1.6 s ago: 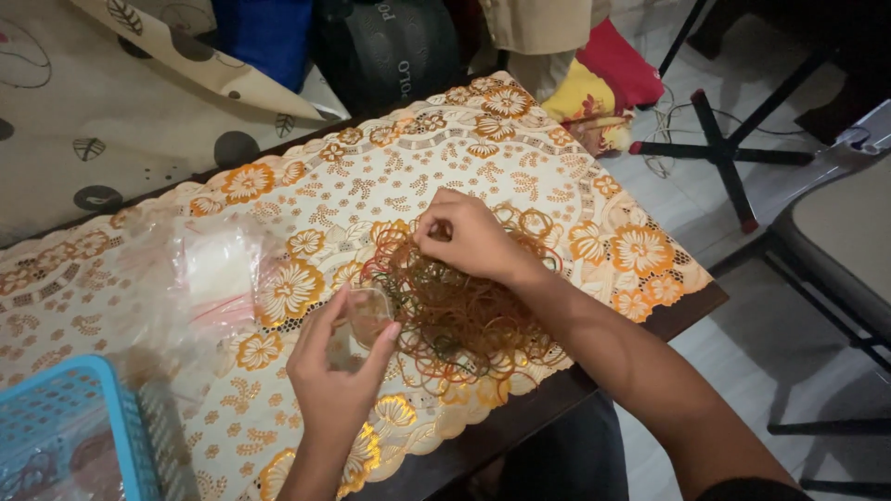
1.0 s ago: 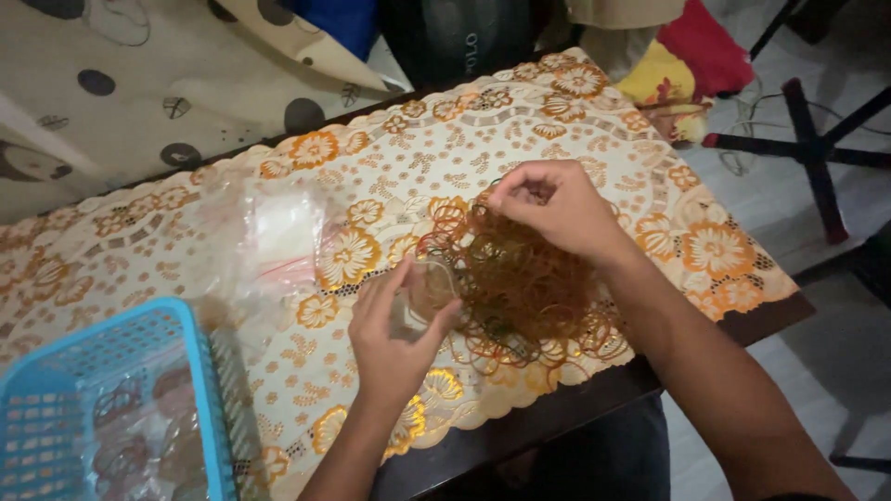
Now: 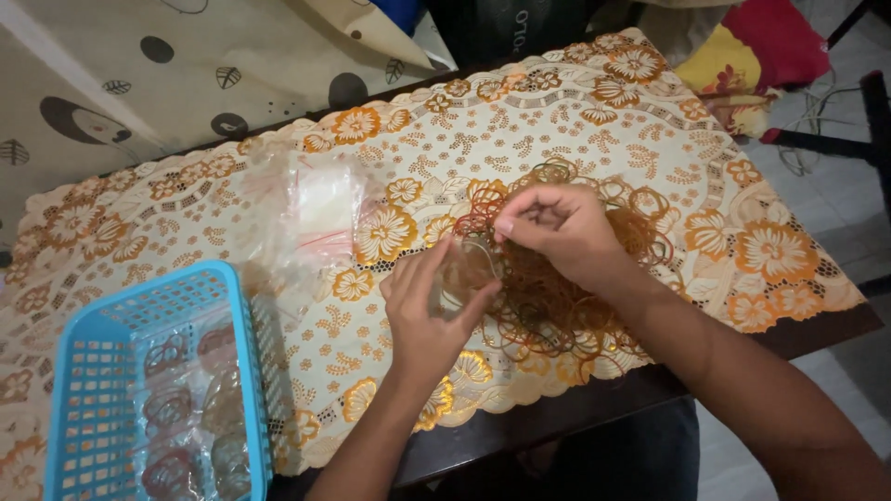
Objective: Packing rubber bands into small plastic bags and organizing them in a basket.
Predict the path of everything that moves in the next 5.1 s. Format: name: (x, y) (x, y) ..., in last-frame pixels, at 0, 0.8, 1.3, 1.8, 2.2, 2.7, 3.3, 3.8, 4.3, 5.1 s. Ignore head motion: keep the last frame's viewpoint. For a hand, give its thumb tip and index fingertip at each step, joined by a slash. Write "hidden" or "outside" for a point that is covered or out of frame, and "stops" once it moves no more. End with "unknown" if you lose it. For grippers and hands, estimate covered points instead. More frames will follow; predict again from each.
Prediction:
small clear zip bag with rubber bands: (469, 271) (463, 271) (456, 284) (463, 272) (459, 286) (460, 293) (477, 278) (489, 266) (477, 276) (465, 282)
left hand: (498, 287)/(454, 239) (489, 283)/(449, 238) (491, 284)/(456, 244) (489, 286)/(450, 242) (483, 285)/(455, 243) (498, 300)/(474, 248) (452, 263)/(468, 262) (472, 280)/(474, 275) (452, 267)/(461, 257) (452, 267)/(459, 254)
right hand: (498, 229)/(496, 226) (486, 248)/(463, 239) (471, 295)/(447, 285) (503, 247)/(476, 243) (478, 290)/(444, 275) (474, 294)/(448, 294) (486, 264)/(473, 249) (501, 231)/(491, 213) (486, 263)/(466, 237) (468, 265)/(457, 254)

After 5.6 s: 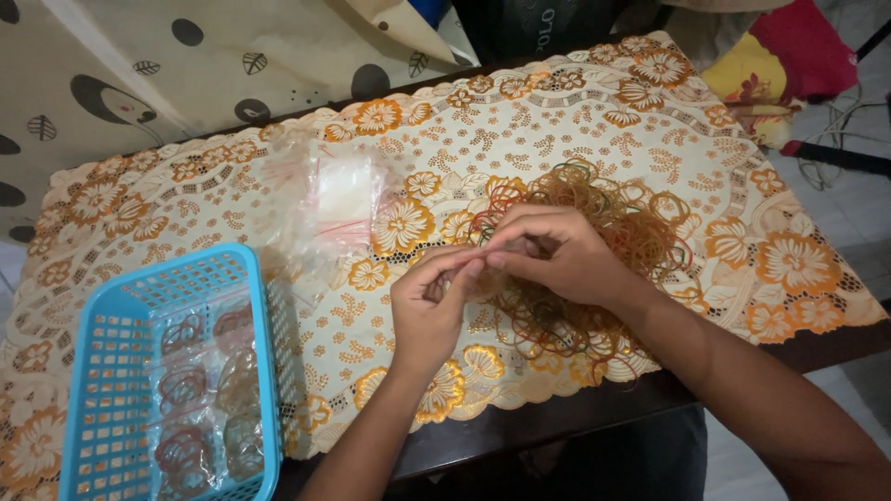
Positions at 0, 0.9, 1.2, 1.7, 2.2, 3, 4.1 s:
left hand: (479, 263)/(484, 250) (479, 265)/(489, 256) (478, 265)/(486, 250) (471, 262)/(490, 252) (482, 264)/(490, 253) (466, 269)/(473, 249) (452, 261)/(463, 245)
right hand: (490, 261)/(482, 251) (488, 266)/(486, 263) (490, 261)/(490, 260) (496, 261)/(496, 261) (502, 266)/(500, 259) (477, 267)/(455, 267) (483, 271)/(476, 278)

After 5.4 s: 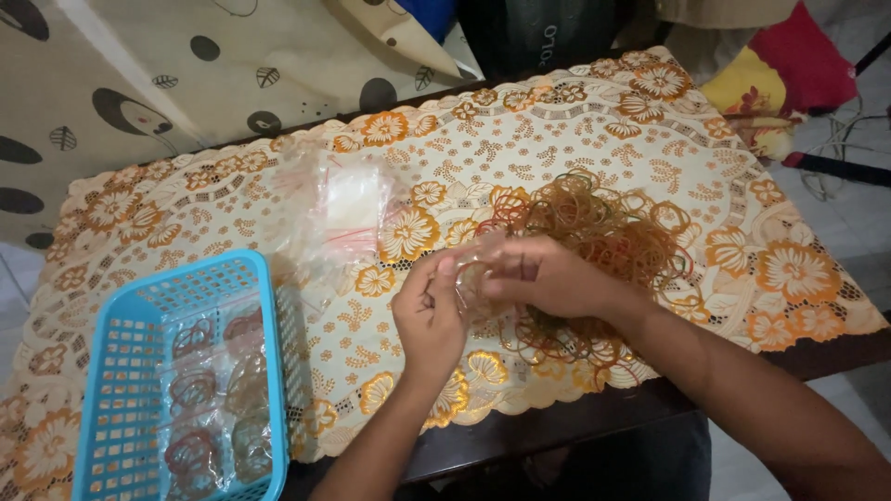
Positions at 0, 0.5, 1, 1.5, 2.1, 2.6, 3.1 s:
small clear zip bag with rubber bands: (479, 278) (488, 290) (499, 296) (493, 296) (479, 286) (408, 358) (245, 454)
left hand: (440, 264)/(462, 250) (445, 262)/(465, 251) (475, 267)/(485, 255) (473, 261)/(481, 252) (450, 263)/(469, 260) (403, 385)/(376, 341) outside/(143, 498)
right hand: (487, 284)/(478, 271) (492, 268)/(476, 257) (489, 267)/(488, 275) (498, 262)/(500, 273) (499, 254)/(496, 268) (415, 319)/(411, 311) (292, 363)/(293, 364)

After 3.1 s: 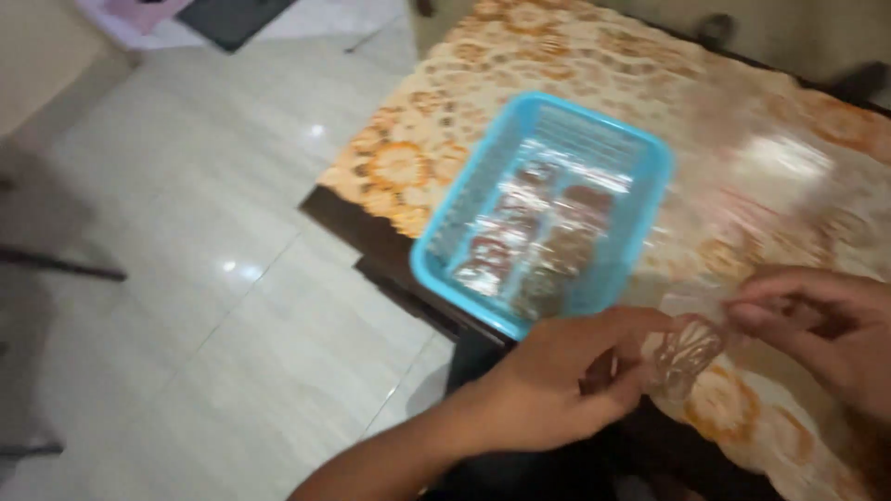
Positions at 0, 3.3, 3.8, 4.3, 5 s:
small clear zip bag with rubber bands: (685, 348) (576, 254) (596, 266) (600, 326) (592, 327)
left hand: (645, 372)/(678, 322) (586, 346)/(598, 342) (593, 337)/(597, 338) (586, 336)/(590, 330) (570, 346)/(578, 304)

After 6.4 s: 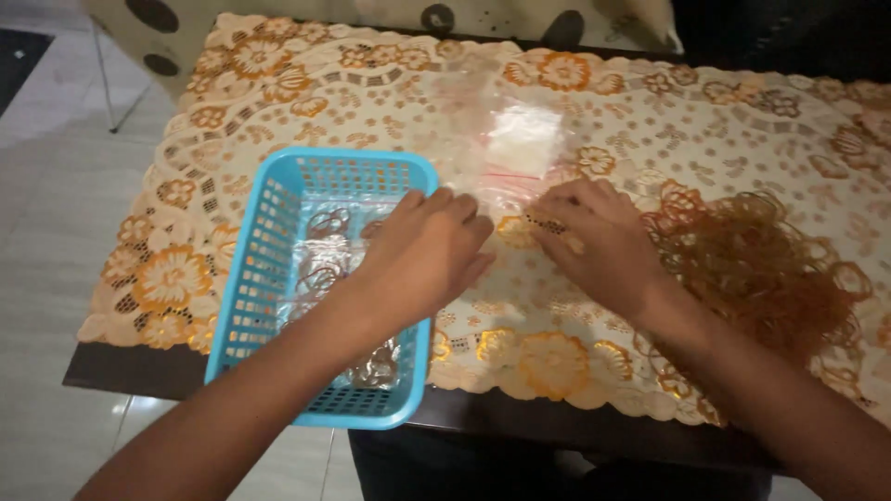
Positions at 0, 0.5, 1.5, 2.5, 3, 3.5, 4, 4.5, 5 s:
small empty clear zip bag: hidden (531, 191) (704, 302) (751, 224) (725, 234) (745, 248) (732, 259) (733, 265) (744, 279)
left hand: (482, 265)/(476, 240) (519, 197)/(518, 180) (681, 309)/(674, 309) (724, 243)/(726, 242) (717, 246)/(686, 196) (712, 249)/(696, 274) (676, 232)/(690, 245) (685, 238)/(698, 250) (736, 273)/(743, 248)
right hand: (531, 240)/(533, 215) (545, 190)/(543, 185) (742, 297)/(742, 287) (790, 251)/(777, 238) (770, 255)/(754, 260) (776, 257)/(755, 244) (773, 254)/(762, 239) (774, 255)/(769, 243) (760, 275)/(747, 265)

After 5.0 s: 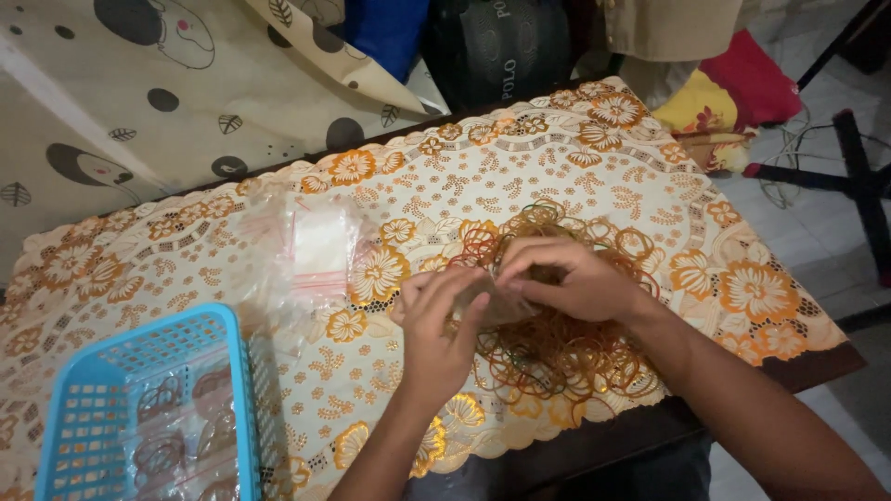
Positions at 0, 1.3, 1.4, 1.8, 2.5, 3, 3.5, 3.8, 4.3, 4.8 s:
small empty clear zip bag: (494, 296) (476, 304) (476, 304) (476, 304) (478, 303) (472, 309) (475, 313) (466, 308) (470, 313) (475, 312)
left hand: (482, 295)/(481, 271) (455, 291)/(466, 284) (454, 291)/(465, 285) (458, 289)/(467, 284) (515, 323)/(472, 266) (506, 313)/(465, 263) (501, 314)/(479, 275) (498, 313)/(466, 263) (507, 321)/(472, 264) (508, 324)/(473, 261)
right hand: (508, 286)/(491, 284) (495, 303)/(498, 300) (498, 302)/(504, 296) (500, 307)/(505, 308) (501, 303)/(507, 300) (479, 314)/(486, 306) (504, 297)/(477, 297) (509, 294)/(477, 292) (518, 289)/(475, 292) (512, 302)/(463, 300)

